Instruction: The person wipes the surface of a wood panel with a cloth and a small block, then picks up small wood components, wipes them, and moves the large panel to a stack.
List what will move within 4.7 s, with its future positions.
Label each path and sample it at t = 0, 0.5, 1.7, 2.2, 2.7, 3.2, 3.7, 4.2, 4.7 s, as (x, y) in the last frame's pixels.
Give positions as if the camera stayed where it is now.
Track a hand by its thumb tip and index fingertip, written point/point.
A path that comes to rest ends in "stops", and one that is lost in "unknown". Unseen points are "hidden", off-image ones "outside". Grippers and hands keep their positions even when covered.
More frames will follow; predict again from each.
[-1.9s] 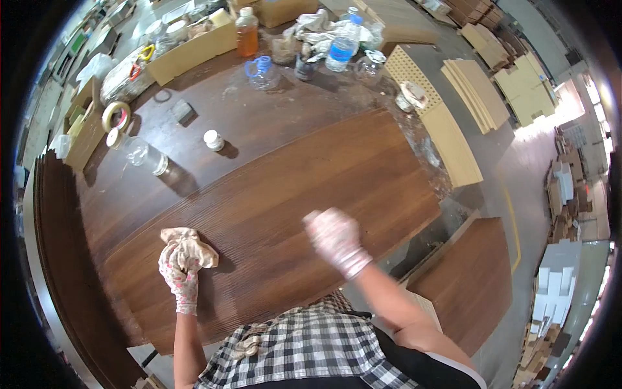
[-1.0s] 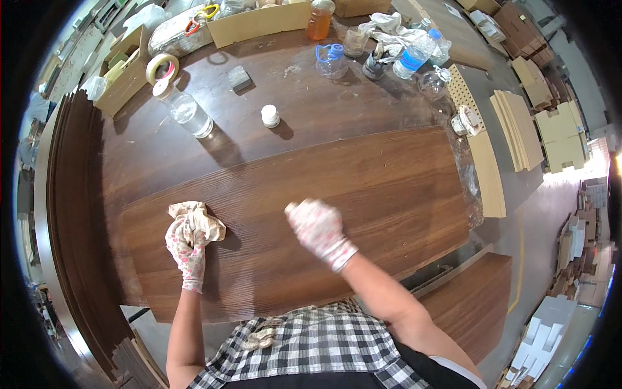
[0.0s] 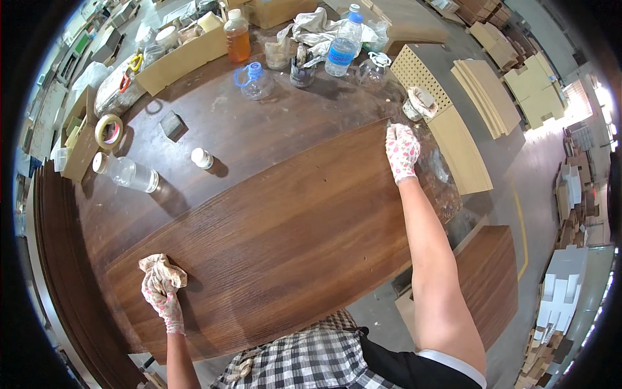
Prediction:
stained beige cloth: (163, 273) (165, 274) (162, 262) (173, 276) (165, 286) (163, 290) (157, 287) (162, 284) (132, 314)
thin dark scraper blade: (389, 124) (390, 124) hidden hidden hidden (187, 326) (252, 303) (325, 267) (267, 299)
left hand: (167, 280)/(152, 273) (168, 280)/(154, 271) (162, 269)/(153, 261) (172, 285)/(158, 274) (166, 294)/(153, 283) (167, 298)/(153, 288) (158, 297)/(147, 287) (160, 293)/(149, 283) (129, 324)/(126, 313)
right hand: (390, 127)/(392, 128) (391, 126)/(393, 131) (301, 300)/(306, 302) (224, 344)/(230, 346) (218, 335)/(220, 335) (203, 324)/(204, 323) (218, 256)/(222, 257) (337, 265)/(340, 259) (283, 286)/(286, 280)

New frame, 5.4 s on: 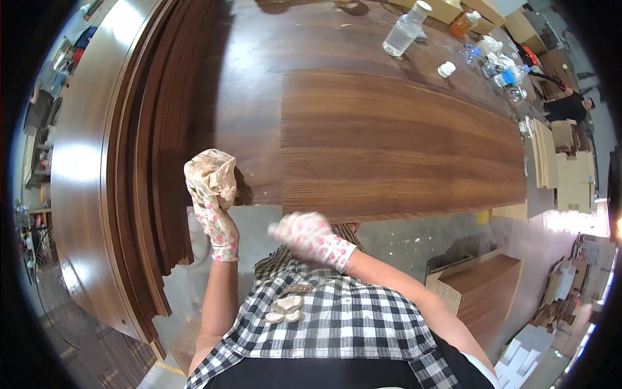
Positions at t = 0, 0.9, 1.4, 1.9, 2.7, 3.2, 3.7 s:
stained beige cloth: (212, 176) (278, 153) (365, 140) (415, 131) (486, 134) (458, 124) (319, 121)
thin dark scraper blade: hidden (394, 144) (517, 177) (516, 181) (531, 168) stops
left hand: (203, 190)/(203, 175) (268, 154)/(262, 138) (361, 139)/(354, 122) (411, 133)/(411, 116) (327, 122)/(319, 107) (288, 150)/(272, 131) (279, 164)/(260, 143)
right hand: (294, 216)/(294, 215) (384, 155)/(383, 151) (514, 181)/(513, 181) (519, 181)/(517, 181) (481, 129)/(487, 118) (457, 113)/(459, 110) (314, 125)/(310, 120)

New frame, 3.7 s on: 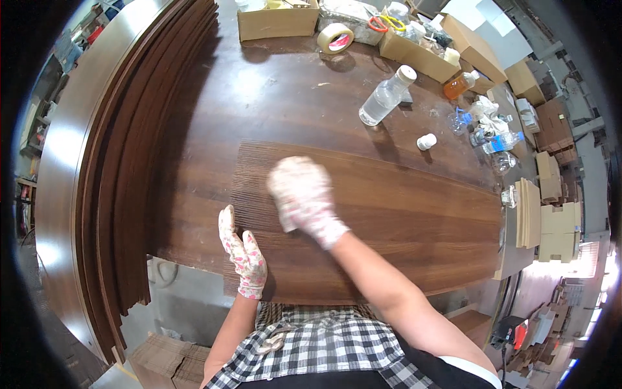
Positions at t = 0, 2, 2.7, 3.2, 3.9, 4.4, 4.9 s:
stained beige cloth: (294, 188) (429, 205) (274, 291) (456, 262) (440, 241) (402, 241) (386, 231)
left hand: (244, 232)/(228, 210) (256, 204)/(246, 188) (173, 271)/(164, 253) (319, 218)/(325, 197) (416, 237)/(424, 213) (402, 250)/(406, 235) (380, 234)/(387, 221)
right hand: (288, 191)/(285, 185) (427, 193)/(426, 188) (283, 306)/(265, 301) (453, 258)/(457, 249) (442, 245)/(451, 225) (428, 141)/(431, 134) (509, 194)/(516, 193)

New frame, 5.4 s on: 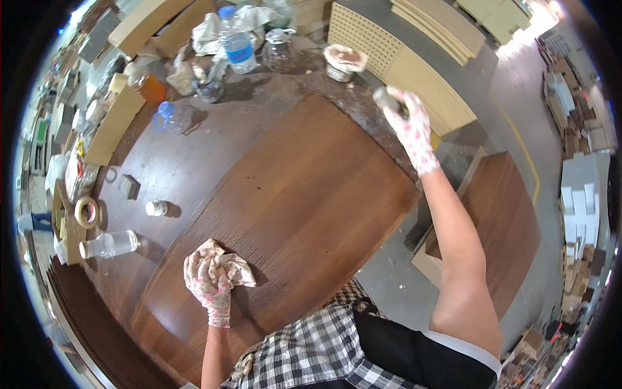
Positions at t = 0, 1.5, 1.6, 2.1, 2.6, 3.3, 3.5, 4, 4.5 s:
stained beige cloth: (223, 266) (236, 276) (238, 276) (239, 276) (239, 274) (239, 269) (236, 269) (233, 307) (243, 295)
small grey-brown sanding block: (385, 99) (273, 113) (307, 84) (317, 83) (265, 122) (193, 209) (199, 201) (143, 282) (137, 290)
left hand: (220, 270)/(208, 260) (239, 284)/(224, 272) (239, 283)/(225, 270) (239, 283)/(225, 271) (241, 283)/(226, 267) (245, 278)/(229, 261) (242, 270)/(229, 258) (237, 311)/(225, 294) (239, 293)/(236, 280)
right hand: (387, 108)/(393, 92) (280, 116)/(274, 109) (309, 88)/(305, 81) (316, 85)/(322, 79) (271, 127)/(265, 118) (205, 209)/(195, 205) (211, 201)/(199, 197) (148, 280)/(140, 279) (140, 286)/(134, 289)

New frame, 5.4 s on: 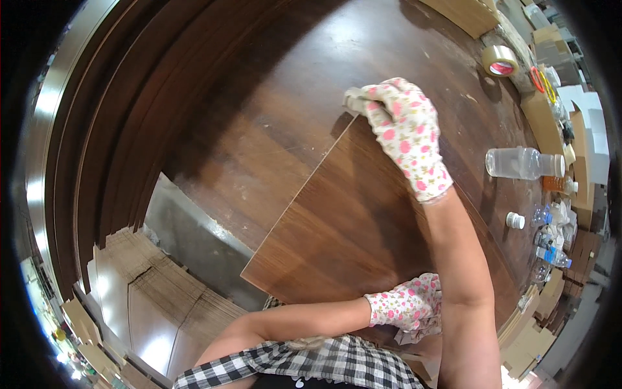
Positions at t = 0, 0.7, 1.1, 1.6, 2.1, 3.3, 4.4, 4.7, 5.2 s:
stained beige cloth: (423, 313) (422, 314) (411, 313) (416, 315) (412, 310) (433, 296) (503, 302) (495, 291) (410, 174)
small grey-brown sanding block: (356, 101) (402, 125) (378, 107) (437, 175) (470, 214) (516, 291) (489, 326) (489, 328) (477, 312)
left hand: (418, 323)/(420, 318) (426, 322)/(441, 312) (418, 321)/(424, 310) (419, 323)/(433, 311) (407, 310)/(422, 299) (431, 285)/(449, 280) (511, 297)/(512, 290) (501, 282)/(502, 277) (418, 156)/(410, 151)
right hand: (374, 104)/(369, 90) (408, 136)/(411, 121) (380, 118)/(384, 102) (435, 185)/(440, 178) (470, 223)/(473, 223) (516, 290)/(516, 289) (486, 330)/(490, 328) (490, 332)/(490, 326) (482, 319)/(483, 311)

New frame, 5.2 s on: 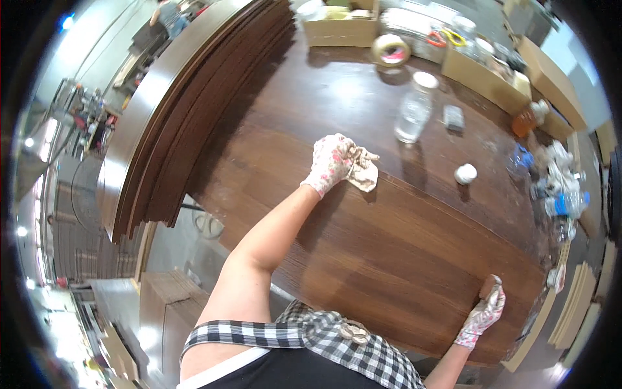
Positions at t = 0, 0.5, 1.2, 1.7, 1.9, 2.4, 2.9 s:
stained beige cloth: (357, 166) (299, 182) (265, 194) (252, 193) (256, 213) (234, 215) (217, 207)
small grey-brown sanding block: (490, 286) (428, 239) (464, 256) (538, 290) (545, 275) (537, 283) (533, 283)
large dark wood-grain panel: (369, 253) (369, 253) (369, 253) (414, 259) (411, 268) (391, 266) (370, 258)
left hand: (356, 152)/(352, 152) (297, 182)/(298, 173) (247, 187)/(244, 175) (251, 188)/(242, 180) (254, 206)/(248, 198) (239, 217)/(237, 205) (219, 209)/(219, 195)
right hand: (497, 292)/(498, 284) (435, 242)/(435, 233) (473, 262)/(473, 251) (539, 293)/(546, 291) (544, 283)/(554, 279) (536, 286)/(545, 281) (537, 281)/(542, 280)

